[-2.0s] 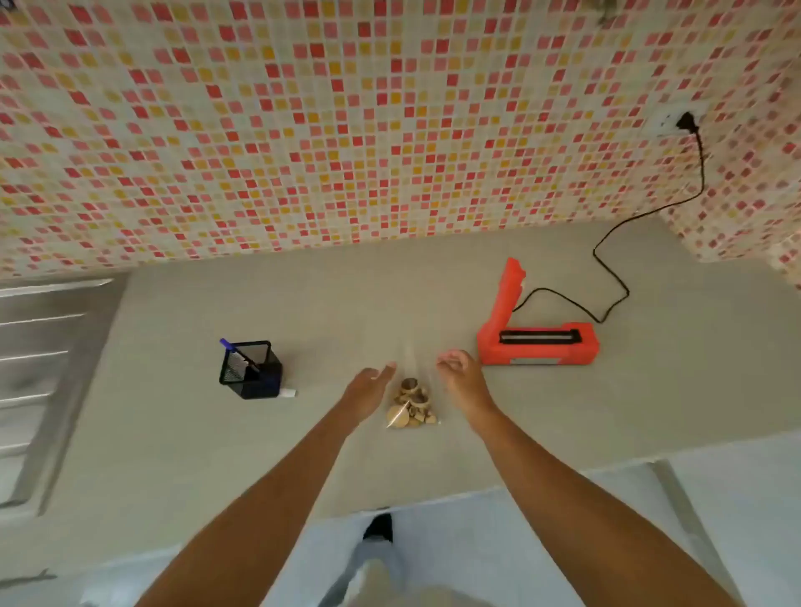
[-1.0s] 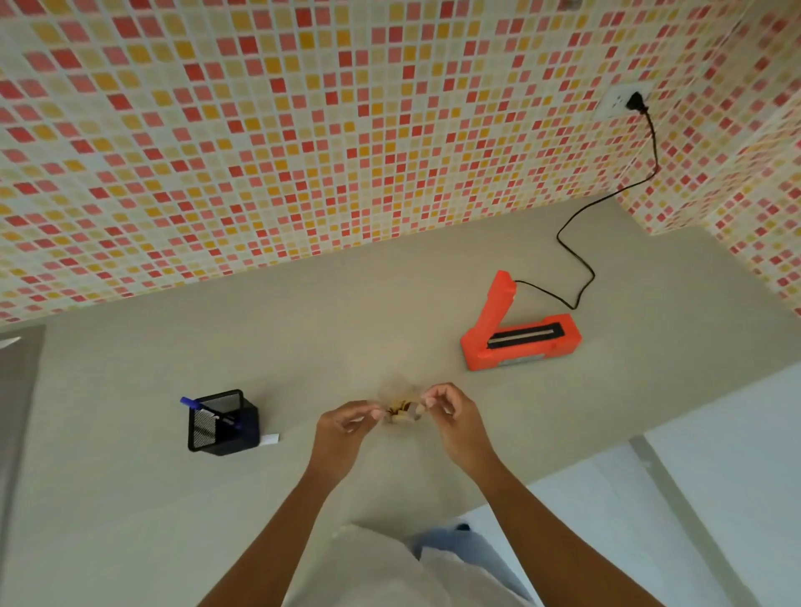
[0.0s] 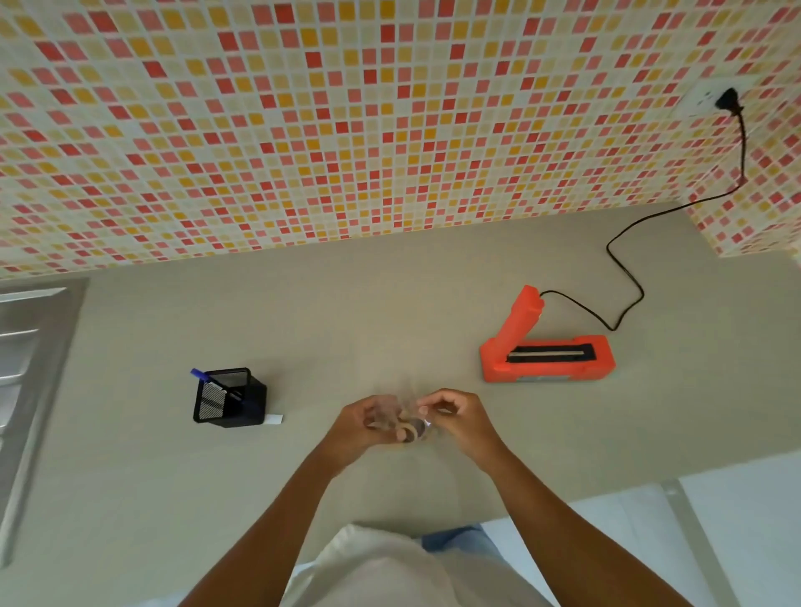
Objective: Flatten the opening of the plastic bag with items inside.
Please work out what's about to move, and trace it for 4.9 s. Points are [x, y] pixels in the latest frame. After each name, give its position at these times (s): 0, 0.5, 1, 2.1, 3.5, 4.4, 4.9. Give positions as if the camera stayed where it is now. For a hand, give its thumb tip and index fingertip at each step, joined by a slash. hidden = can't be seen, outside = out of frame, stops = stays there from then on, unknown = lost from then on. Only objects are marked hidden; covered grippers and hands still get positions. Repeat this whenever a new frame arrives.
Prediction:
clear plastic bag of biscuits: [405, 423] [401, 436] [402, 446] stops
left hand: [405, 439]/[398, 405] [407, 439]/[400, 426] [401, 445]/[392, 438] [398, 434]/[388, 423] [379, 436]/[389, 425] [384, 430]/[384, 390] [384, 428]/[381, 389]
right hand: [421, 413]/[419, 408] [400, 439]/[405, 407] [403, 441]/[404, 430] [419, 436]/[419, 430] [422, 435]/[409, 431] [414, 404]/[404, 402] [424, 398]/[410, 397]

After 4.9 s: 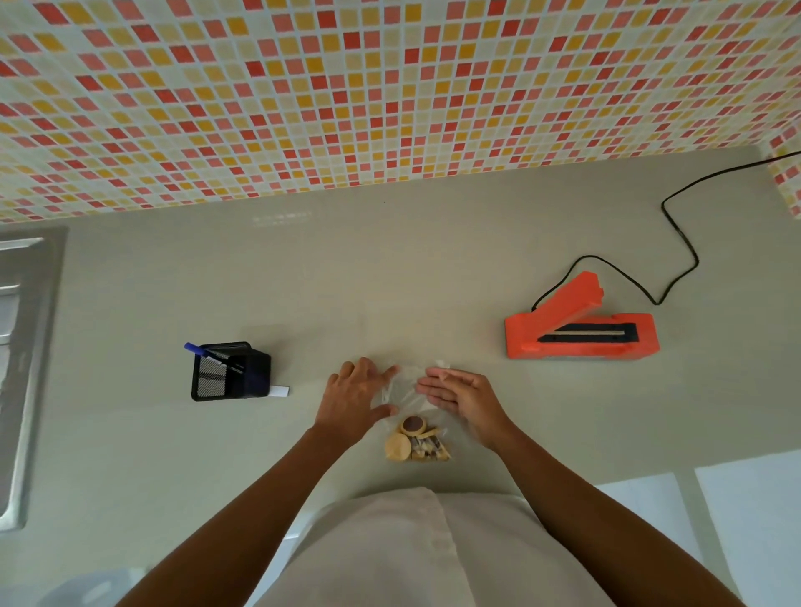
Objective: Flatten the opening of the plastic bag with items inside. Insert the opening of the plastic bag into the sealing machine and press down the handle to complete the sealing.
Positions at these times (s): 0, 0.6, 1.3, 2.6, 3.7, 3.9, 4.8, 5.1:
clear plastic bag of biscuits: [416, 423] [418, 420] [418, 419] [419, 419] [429, 436] [458, 433] [597, 394] [596, 388]
left hand: [397, 407]/[394, 364] [393, 417]/[410, 403] [388, 425]/[397, 386] [394, 412]/[403, 372] [417, 392]/[432, 397] [445, 391]/[464, 400] [570, 359]/[587, 362] [577, 361]/[581, 361]
right hand: [442, 376]/[426, 373] [448, 373]/[431, 367] [457, 373]/[455, 354] [431, 373]/[430, 371] [467, 399]/[461, 403] [497, 401]/[491, 405] [627, 353]/[620, 362] [625, 346]/[615, 358]

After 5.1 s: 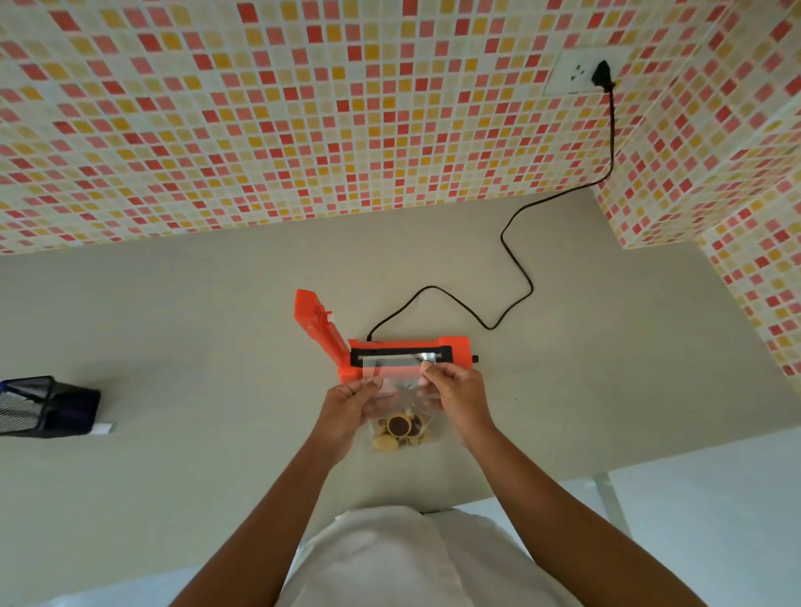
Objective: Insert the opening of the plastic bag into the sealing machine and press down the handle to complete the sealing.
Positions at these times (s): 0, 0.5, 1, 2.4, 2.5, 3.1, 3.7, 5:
right hand: [425, 366]/[422, 379] [427, 373]/[422, 382] [425, 368]/[423, 379] [320, 320]/[291, 289] [323, 320]/[294, 295] [398, 308]/[387, 295] [436, 315]/[426, 313] [459, 338]/[458, 333]

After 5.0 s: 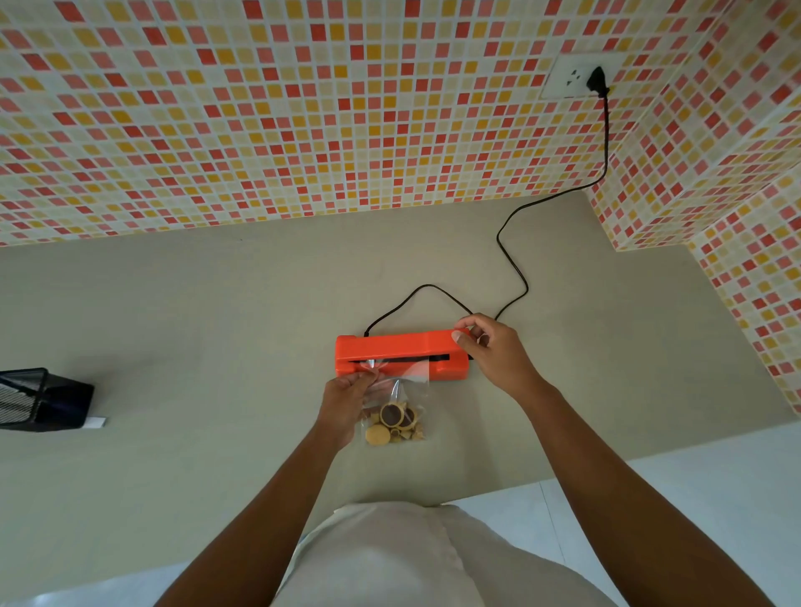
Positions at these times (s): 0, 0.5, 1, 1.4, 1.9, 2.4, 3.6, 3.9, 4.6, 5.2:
right hand: [456, 334]/[455, 330] [454, 342]/[459, 337] [456, 341]/[465, 341] [455, 340]/[464, 340] [455, 340]/[464, 340] [455, 342]/[465, 341] [376, 295]/[368, 281] [337, 292]/[329, 276] [428, 329]/[418, 331] [422, 386]/[417, 383]

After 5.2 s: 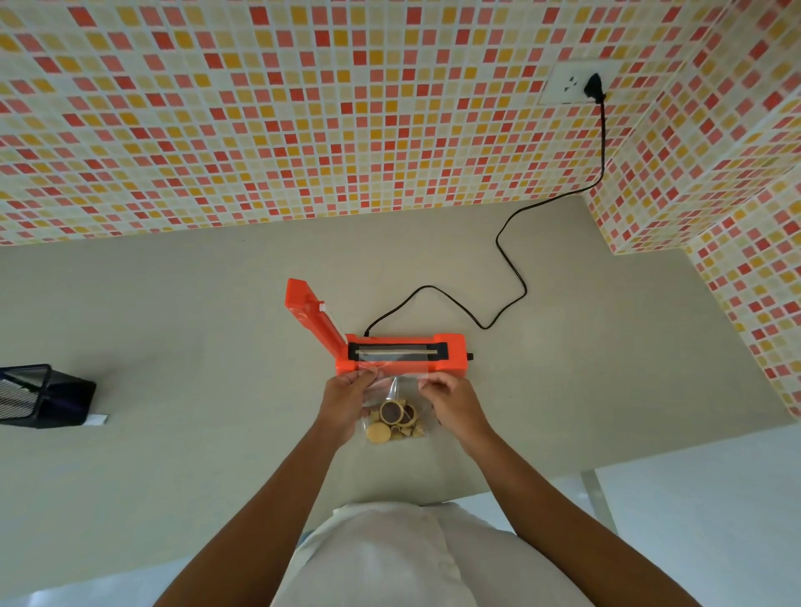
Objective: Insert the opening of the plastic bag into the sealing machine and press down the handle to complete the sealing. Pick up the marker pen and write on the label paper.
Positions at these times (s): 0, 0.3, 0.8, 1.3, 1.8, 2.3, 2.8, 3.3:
clear plastic bag of biscuits: [396, 402] [397, 396] [398, 389] [397, 384] [392, 379] [369, 406] [265, 423] [206, 371]
left hand: [376, 372]/[384, 376] [375, 371]/[385, 375] [377, 369]/[384, 374] [374, 368]/[387, 371] [371, 364]/[385, 365] [341, 387]/[353, 389] [233, 405]/[243, 404] [174, 368]/[178, 373]
right hand: [421, 385]/[416, 382] [419, 375]/[416, 371] [414, 369]/[410, 361] [408, 366]/[400, 357] [407, 365]/[398, 355] [401, 393]/[396, 390] [299, 409]/[295, 408] [238, 364]/[238, 368]

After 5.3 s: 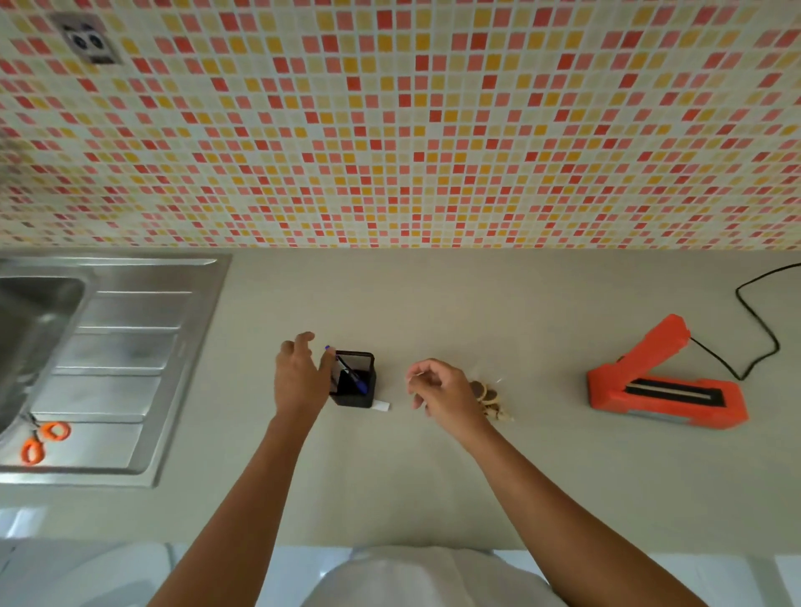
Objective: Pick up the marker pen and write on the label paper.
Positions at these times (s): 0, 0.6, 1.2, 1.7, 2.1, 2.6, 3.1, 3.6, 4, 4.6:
blue and black marker pen: [348, 370] [365, 339] [406, 354] [476, 393] [430, 396] [427, 405] [454, 413] [457, 407] [451, 401] [442, 399]
small blue marker cap: hidden hidden hidden [342, 396] [327, 416] [323, 427] stops
left hand: [330, 348]/[315, 338] [329, 323]/[334, 324] [371, 362]/[352, 383] [336, 388]/[327, 419] [322, 414]/[324, 416] [321, 425]/[318, 421] [379, 420]/[388, 390] [376, 414]/[379, 402] [362, 413]/[372, 400] [360, 414]/[374, 406]
right hand: [413, 382]/[408, 380] [367, 347]/[353, 357] [401, 348]/[394, 361] [468, 386]/[462, 390] [424, 390]/[421, 403] [419, 398]/[417, 409] [441, 391]/[438, 408] [444, 386]/[442, 405] [445, 378]/[428, 393] [437, 379]/[420, 393]

